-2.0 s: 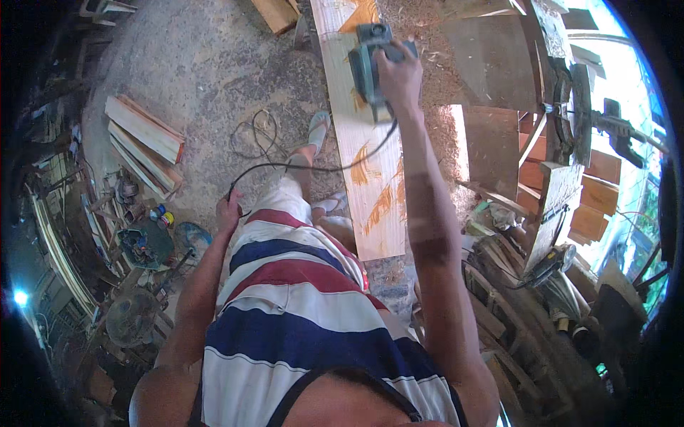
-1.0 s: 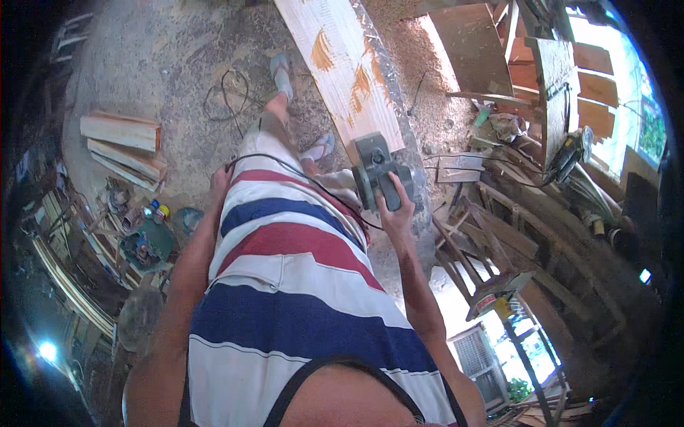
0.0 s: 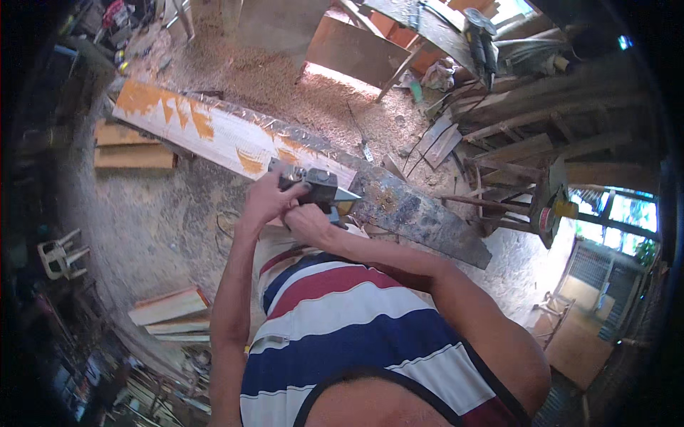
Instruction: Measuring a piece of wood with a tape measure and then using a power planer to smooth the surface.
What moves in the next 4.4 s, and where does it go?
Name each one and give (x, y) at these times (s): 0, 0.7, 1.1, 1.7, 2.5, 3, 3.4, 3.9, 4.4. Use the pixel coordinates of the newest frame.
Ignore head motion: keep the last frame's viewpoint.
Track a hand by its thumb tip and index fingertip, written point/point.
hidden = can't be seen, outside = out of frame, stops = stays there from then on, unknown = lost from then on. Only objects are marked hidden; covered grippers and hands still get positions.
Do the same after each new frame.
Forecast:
gray-green electric planer: (312, 189) (312, 186) (348, 201) (272, 158) (343, 216) (265, 179) (222, 155) (354, 215) (261, 167)
black power cord: (283, 222) (301, 232) (310, 237) (337, 224) (312, 264) (272, 233) (224, 253) (294, 267) (241, 243)
left hand: (292, 192)/(283, 177) (288, 174)/(283, 172) (256, 199)/(250, 202) (337, 241)/(332, 241) (268, 281)/(269, 285) (257, 278)/(264, 279) (234, 289)/(248, 291) (249, 272)/(247, 272) (232, 279)/(242, 281)
right hand: (288, 221)/(288, 208) (285, 219)/(281, 197) (353, 212)/(348, 191) (273, 160)/(270, 143) (353, 229)/(344, 208) (266, 191)/(260, 171) (204, 175)/(203, 155) (359, 237)/(354, 213) (244, 188)/(245, 168)

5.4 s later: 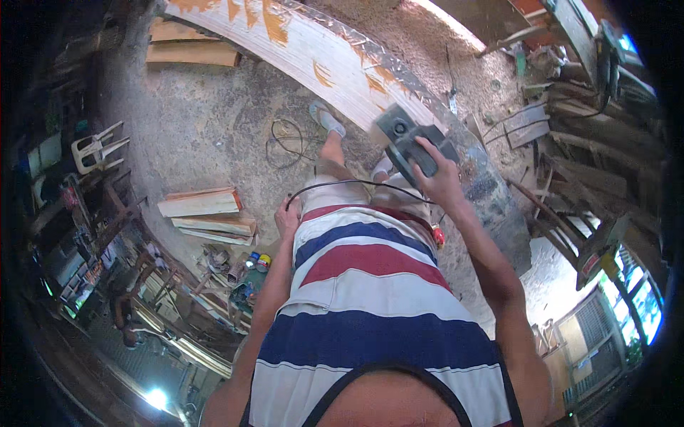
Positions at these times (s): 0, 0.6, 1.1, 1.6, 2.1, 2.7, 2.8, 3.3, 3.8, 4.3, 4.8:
gray-green electric planer: (415, 145) (312, 53) (453, 153) (381, 76) (292, 19) (327, 58) (381, 109) (333, 91) (308, 64) (409, 129) (395, 101)
black power cord: (347, 181) (294, 151) (379, 196) (359, 160) (328, 122) (382, 127) (372, 175) (325, 155) (298, 174) (360, 173) (328, 170)
left hand: (294, 200)/(295, 200) (273, 202)/(287, 206) (310, 188)/(305, 185) (303, 199)/(307, 200) (296, 201)/(304, 202) (277, 195)/(283, 199) (286, 207)/(293, 211) (303, 204)/(309, 205) (291, 213)/(302, 212) (304, 196)/(305, 198) (285, 198)/(290, 196)
right hand: (414, 165)/(418, 139) (288, 65)/(293, 44) (458, 170)/(459, 145) (385, 84)/(381, 63) (278, 19)/(281, 3) (325, 73)/(321, 53) (383, 128)/(377, 101) (333, 98)/(329, 77) (303, 64)/(303, 54) (414, 143)/(414, 118) (398, 113)/(397, 86)

